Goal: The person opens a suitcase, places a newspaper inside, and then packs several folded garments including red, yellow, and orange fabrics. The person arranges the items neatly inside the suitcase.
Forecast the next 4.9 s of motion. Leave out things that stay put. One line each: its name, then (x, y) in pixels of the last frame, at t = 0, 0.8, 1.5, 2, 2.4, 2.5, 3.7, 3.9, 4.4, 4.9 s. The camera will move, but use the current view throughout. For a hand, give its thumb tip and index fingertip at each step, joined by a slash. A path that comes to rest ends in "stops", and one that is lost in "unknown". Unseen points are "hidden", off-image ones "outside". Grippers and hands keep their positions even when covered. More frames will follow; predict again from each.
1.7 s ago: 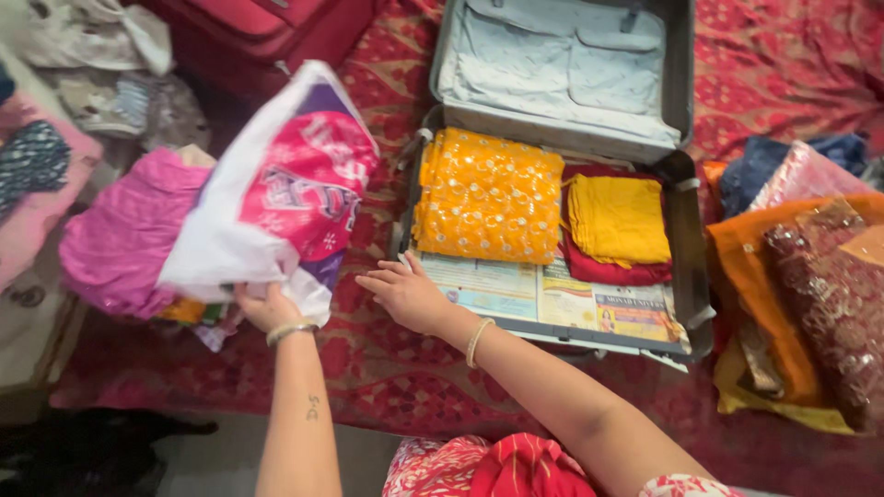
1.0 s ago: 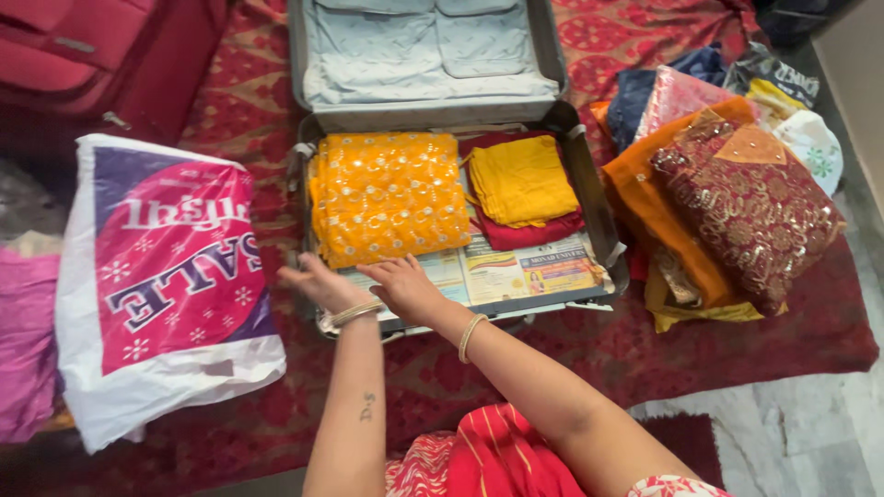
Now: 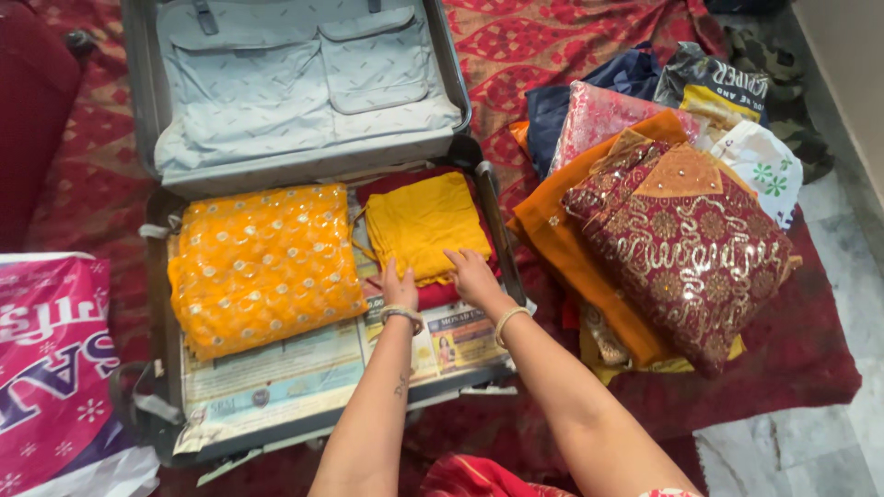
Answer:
maroon gold-embroidered garment: (680, 246) (680, 246) (680, 246) (663, 250) (639, 247) (635, 248) (412, 329) (363, 337) (279, 269) (251, 150)
left hand: (408, 267)/(388, 255) (412, 261)/(395, 265) (532, 261)/(511, 241) (636, 263)/(619, 240) (638, 269)/(613, 242) (638, 265)/(615, 240) (334, 360)/(335, 315) (279, 367)/(276, 326) (201, 322)/(169, 275) (177, 269)/(138, 217)
right hand: (451, 274)/(445, 251) (500, 258)/(495, 241) (647, 268)/(684, 224) (661, 231)/(681, 212) (704, 293)/(710, 281) (712, 306)/(725, 297) (498, 303)/(476, 290) (444, 326)/(433, 308) (351, 275)/(356, 252) (324, 224)/(331, 189)

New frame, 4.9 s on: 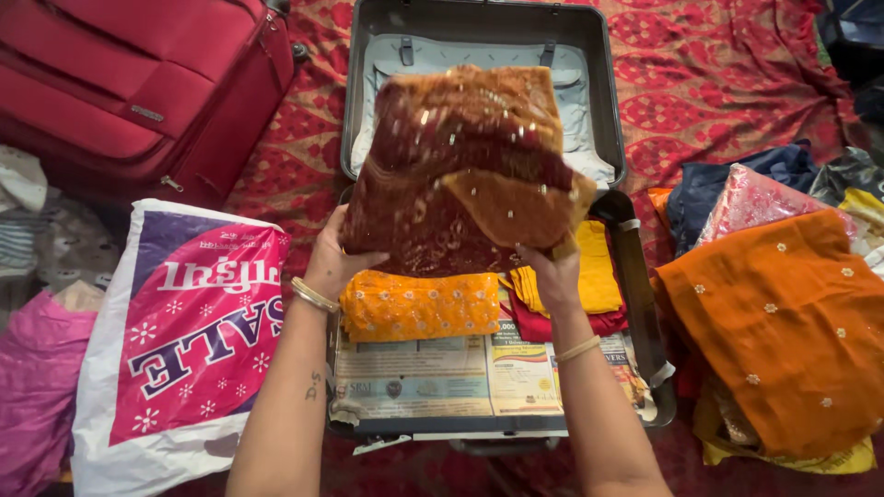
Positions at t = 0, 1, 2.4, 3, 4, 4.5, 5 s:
maroon gold-embroidered garment: (463, 173) (423, 343) (416, 340) stops
left hand: (387, 261)/(370, 211) (374, 362)/(337, 346) (401, 333)/(383, 298) (393, 322)/(375, 295) (413, 334)/(389, 295) (403, 349)/(379, 312) (479, 345)/(449, 316)
right hand: (520, 251)/(531, 221) (476, 363)/(481, 340) (451, 356)/(437, 307) (457, 353)/(444, 306) (440, 341)/(452, 304) (453, 373)/(463, 335) (504, 363)/(512, 331)

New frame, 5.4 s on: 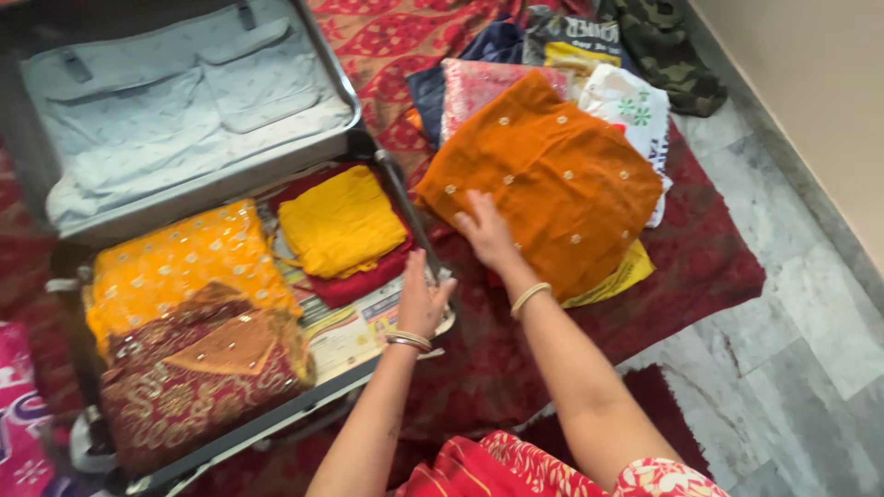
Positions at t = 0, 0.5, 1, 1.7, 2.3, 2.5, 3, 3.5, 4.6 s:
dark orange garment with small flowers: (546, 186) (546, 186) (534, 195) (541, 188) (557, 203) (560, 191) (536, 198) (558, 186) (610, 6)
left hand: (450, 283)/(417, 253) (493, 248)/(479, 256) (494, 228)/(487, 226) (492, 221)/(484, 216) (501, 223)/(498, 220) (494, 201)/(490, 197) (513, 229)/(506, 235) (509, 196)/(499, 184) outside
right hand: (461, 219)/(473, 195) (569, 158)/(596, 126) (561, 138)/(576, 125) (569, 125)/(569, 106) (607, 139)/(596, 129) (618, 124)/(609, 116) (599, 143)/(607, 146) (630, 137)/(616, 130) outside

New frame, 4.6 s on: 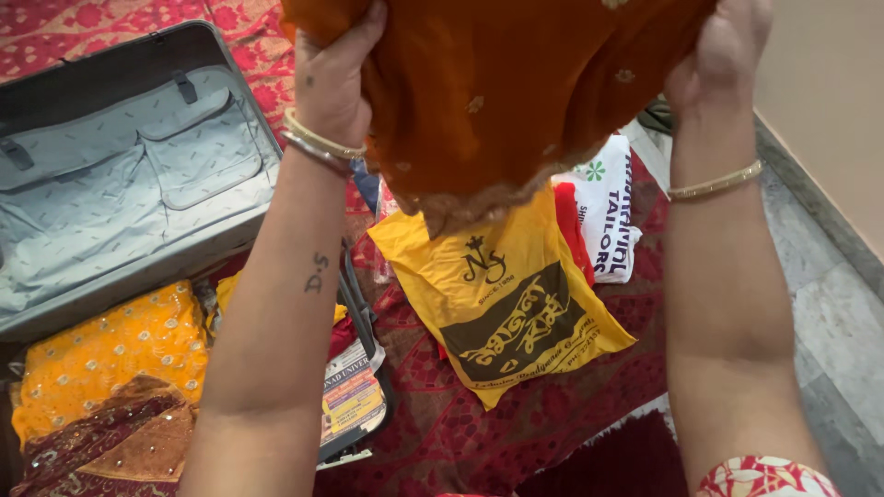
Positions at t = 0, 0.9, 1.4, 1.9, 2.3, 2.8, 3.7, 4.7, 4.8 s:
dark orange garment with small flowers: (497, 90) (488, 232) (484, 222) (474, 221) (481, 226) (473, 235) (265, 385) (84, 424) (94, 420)
left hand: (382, 27)/outside (422, 283)/(425, 281) (423, 269)/(420, 250) (411, 273)/(399, 271) (422, 271)/(426, 274) (424, 296)/(425, 281) (232, 414)/(285, 365) outside/(54, 467) (54, 480)/(58, 468)
right hand: outside (582, 238)/(584, 236) (565, 174)/(562, 156) (526, 221)/(533, 203) (548, 276)/(562, 272) (492, 256)/(477, 248) (348, 341)/(309, 352) (161, 397)/(169, 366) (175, 392)/(189, 359)

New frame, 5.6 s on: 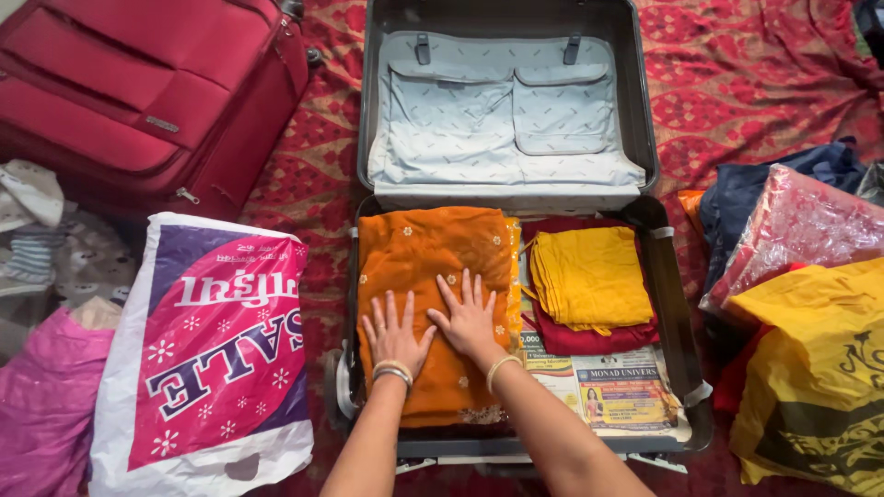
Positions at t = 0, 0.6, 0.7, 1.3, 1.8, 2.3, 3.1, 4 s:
left hand: (436, 328)/(409, 290) (411, 253)/(379, 229) (408, 241)/(376, 218) (434, 262)/(408, 220) (442, 273)/(413, 230) (434, 357)/(407, 315) (436, 349)/(424, 315) (463, 393)/(444, 338)
right hand: (429, 311)/(441, 274) (459, 255)/(496, 227) (466, 244)/(506, 215) (495, 229)/(502, 208) (446, 247)/(463, 218) (438, 290)/(458, 252) (434, 351)/(442, 313) (486, 401)/(491, 348)

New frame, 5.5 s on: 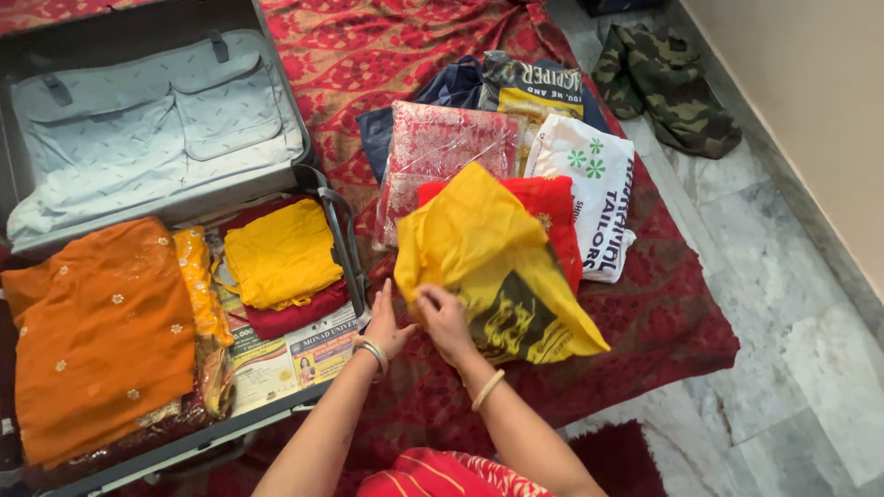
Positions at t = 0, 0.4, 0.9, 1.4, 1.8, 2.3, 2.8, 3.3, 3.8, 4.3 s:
yellow plastic bag with black print: (490, 269) (437, 351) (419, 354) stops
red garment with gold motifs: (539, 221) (539, 221) (539, 221) (500, 231) (509, 231) (496, 239) (496, 241) (495, 267) (480, 263) (425, 210)
left hand: (415, 328)/(387, 280) (346, 286)/(345, 276) (426, 300)/(413, 280) (413, 315)/(405, 296) (423, 303)/(416, 284) (475, 277)/(468, 255) (468, 307)/(461, 291) (445, 327)/(438, 309) (432, 344)/(428, 322) (362, 292)/(381, 277)
right hand: (421, 298)/(417, 293) (386, 337)/(383, 338) (432, 235)/(429, 231) (449, 230)/(444, 203) (449, 227)/(450, 212) (481, 235)/(484, 190) (480, 236)/(473, 176) (481, 251)/(483, 220) (484, 239)/(507, 205) (438, 254)/(425, 221)

